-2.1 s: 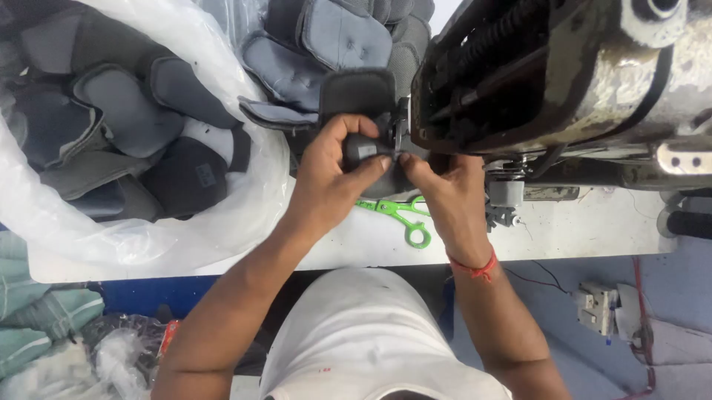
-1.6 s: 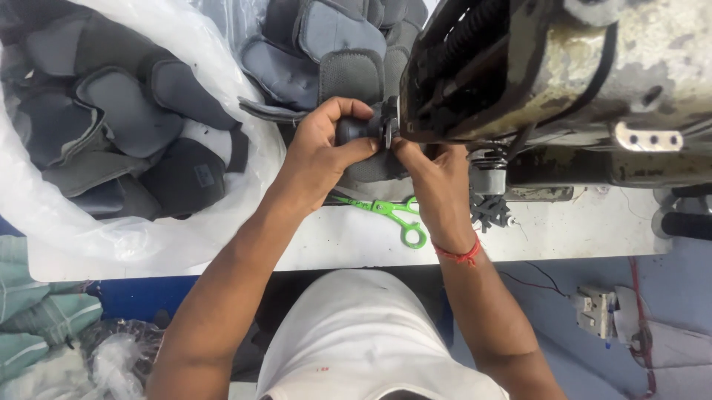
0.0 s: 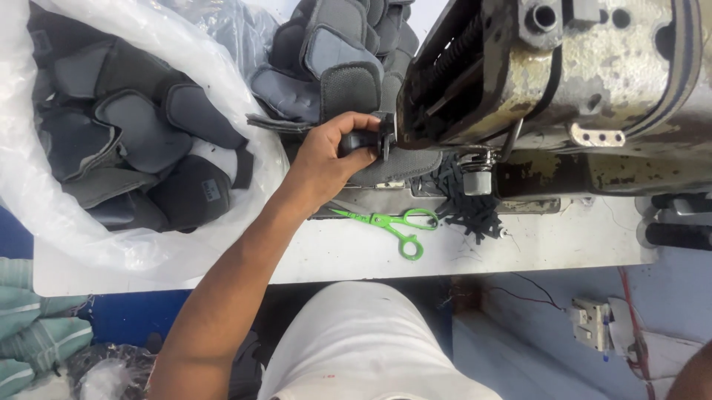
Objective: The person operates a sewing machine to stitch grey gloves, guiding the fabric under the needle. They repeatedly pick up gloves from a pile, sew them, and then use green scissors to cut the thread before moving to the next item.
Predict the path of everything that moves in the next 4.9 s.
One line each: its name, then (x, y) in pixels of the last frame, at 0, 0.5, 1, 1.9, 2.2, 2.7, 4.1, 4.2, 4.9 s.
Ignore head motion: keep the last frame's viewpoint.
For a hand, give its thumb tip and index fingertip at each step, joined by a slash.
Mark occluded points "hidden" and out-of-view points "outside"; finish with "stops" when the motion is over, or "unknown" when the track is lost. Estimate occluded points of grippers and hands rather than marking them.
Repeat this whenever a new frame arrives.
grey padded fabric piece with light blue lining: (380, 156) (373, 141) (357, 67) (344, 73) stops
grey padded fabric piece with label: (191, 193) (191, 193) (191, 193) (191, 193) (191, 193) (191, 193) (185, 195) (175, 179) (376, 208)
short dark grey strap: hidden hidden hidden hidden (471, 202) (475, 200) (385, 232) (380, 238) (377, 242)
left hand: (378, 154)/(383, 127) (378, 137)/(392, 110) (348, 112)/(343, 102) (394, 225)/(397, 206) (469, 198)/(466, 184) (455, 169)/(456, 170) (192, 192)/(204, 173) (198, 203)/(203, 190) (349, 235)/(350, 212)

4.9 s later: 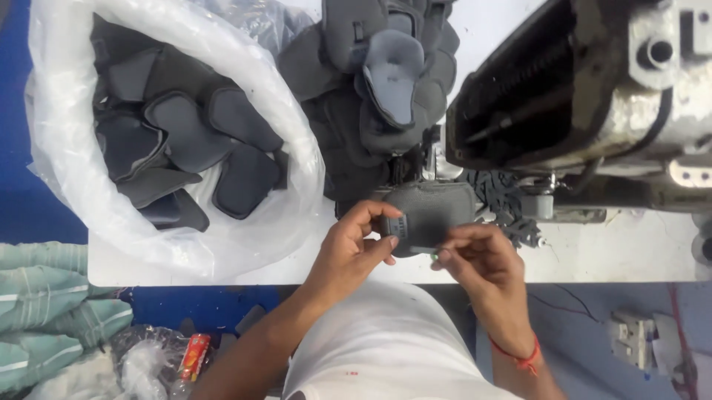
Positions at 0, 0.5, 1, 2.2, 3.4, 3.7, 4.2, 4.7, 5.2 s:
grey padded fabric piece with label: (428, 216) (437, 224) (435, 231) (424, 177) (447, 171) (450, 167) (448, 168) (435, 196) (432, 189)
short dark grey strap: (425, 250) (421, 241) (414, 237) (411, 158) (412, 150) (413, 145) hidden hidden hidden
left hand: (397, 241)/(400, 218) (411, 253)/(413, 228) (407, 241)/(402, 226) (416, 166)/(416, 150) (417, 164)/(418, 141) (420, 156)/(421, 134) (427, 150)/(435, 123) (416, 189)/(408, 160) (394, 175)/(408, 169)
right hand: (447, 256)/(452, 237) (435, 248)/(445, 220) (453, 235)/(463, 218) (457, 192)/(438, 170) outside/(706, 234) unknown

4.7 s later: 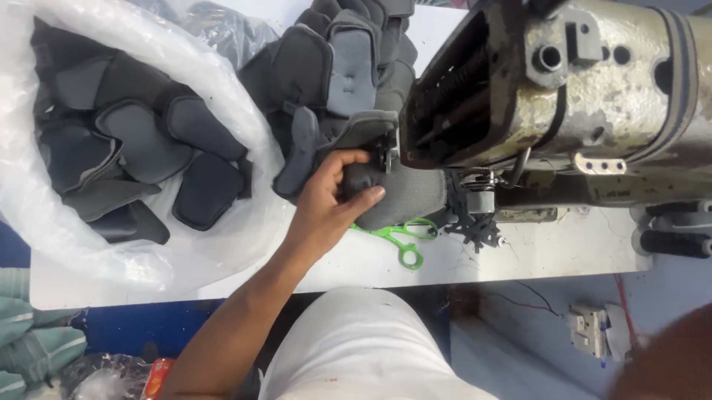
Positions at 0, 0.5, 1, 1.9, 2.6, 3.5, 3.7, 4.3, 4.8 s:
grey padded fabric piece with label: (395, 193) (391, 186) (396, 186) (392, 189) (388, 186) (383, 186) (379, 188) (380, 186) (378, 181)
left hand: (378, 189)/(370, 160) (356, 175)/(370, 169) (380, 195)/(384, 185) (382, 191)/(382, 181) (373, 200)/(373, 166) (380, 188)/(373, 161) (378, 187)/(370, 160) (379, 181)/(370, 151) (379, 175)/(370, 143)
right hand: (660, 248)/(669, 244) (358, 205)/(373, 179) (396, 196)/(399, 187) (398, 197)/(398, 185) (398, 190)/(401, 189) (402, 187)/(416, 174) (405, 191)/(416, 174) (401, 182)/(408, 171) (401, 178)/(406, 167)

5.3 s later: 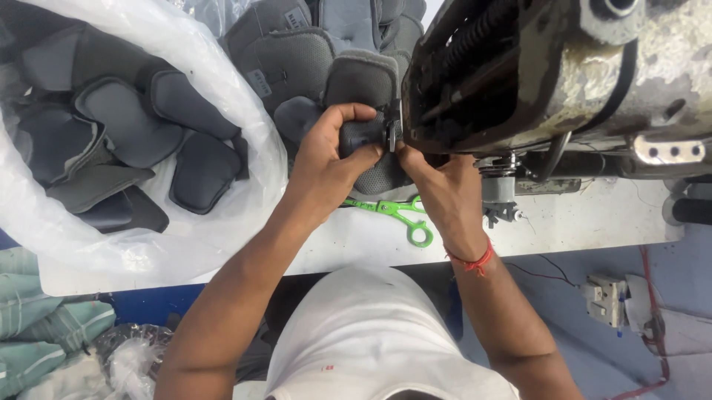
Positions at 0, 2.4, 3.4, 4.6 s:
grey padded fabric piece with label: (378, 156) (359, 69) (351, 99) (351, 99)
left hand: (382, 147)/(375, 115) (341, 67)/(345, 34) (397, 212)/(399, 201) (194, 181)/(209, 165)
right hand: (405, 145)/(405, 134) outside (485, 152)/(485, 140) (493, 221)/(482, 206)

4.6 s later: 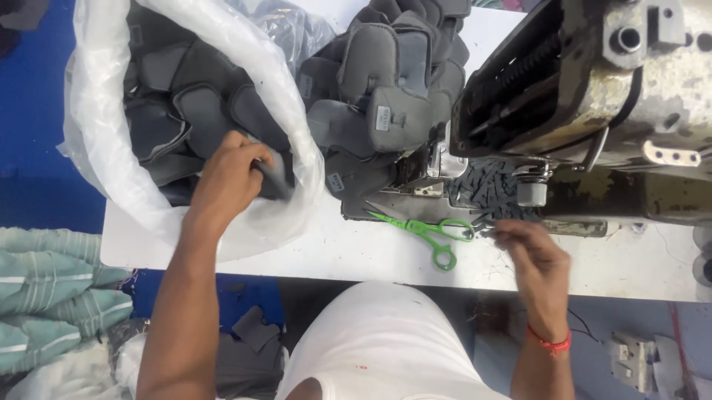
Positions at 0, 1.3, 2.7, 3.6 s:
grey padded fabric piece with dark lining: (265, 176) (457, 217) (441, 224) (429, 169)
short dark grey strap: (485, 230) (437, 242) (424, 226) (417, 149)
left hand: (252, 171)/(267, 160) (424, 234)/(437, 210) (417, 230)/(418, 213) (424, 157)/(423, 143)
right hand: (514, 240)/(504, 225) (461, 246)/(458, 232) (461, 215)/(469, 189) (461, 181)/(442, 156)

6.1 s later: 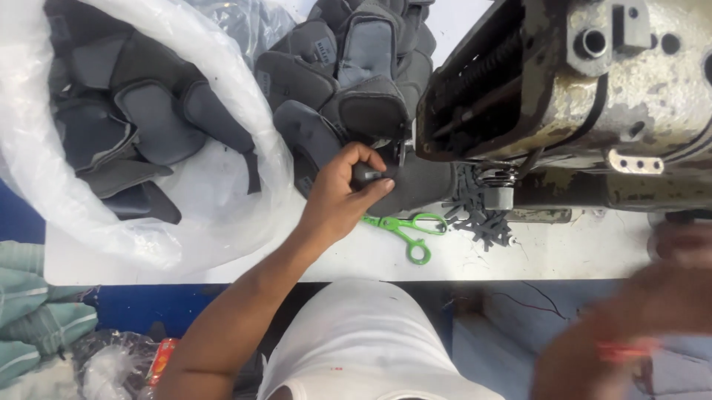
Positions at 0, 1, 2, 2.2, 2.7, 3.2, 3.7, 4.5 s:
grey padded fabric piece with dark lining: (406, 183) (403, 181) (405, 177) (405, 178) (400, 177) (400, 177) (392, 177) (390, 161)
left hand: (391, 183)/(380, 170) (387, 190)/(391, 180) (393, 187)/(393, 175) (392, 187)/(394, 176) (388, 194)/(385, 158) (388, 191)/(380, 140) (388, 179)/(383, 138) (386, 149)/(390, 129)
right hand: (627, 245)/(643, 241) (399, 190)/(406, 179) (406, 189)/(407, 178) (406, 188)/(407, 179) (405, 186)/(410, 182) (413, 183)/(414, 182) (407, 176)/(426, 153) (426, 162)/(438, 147)

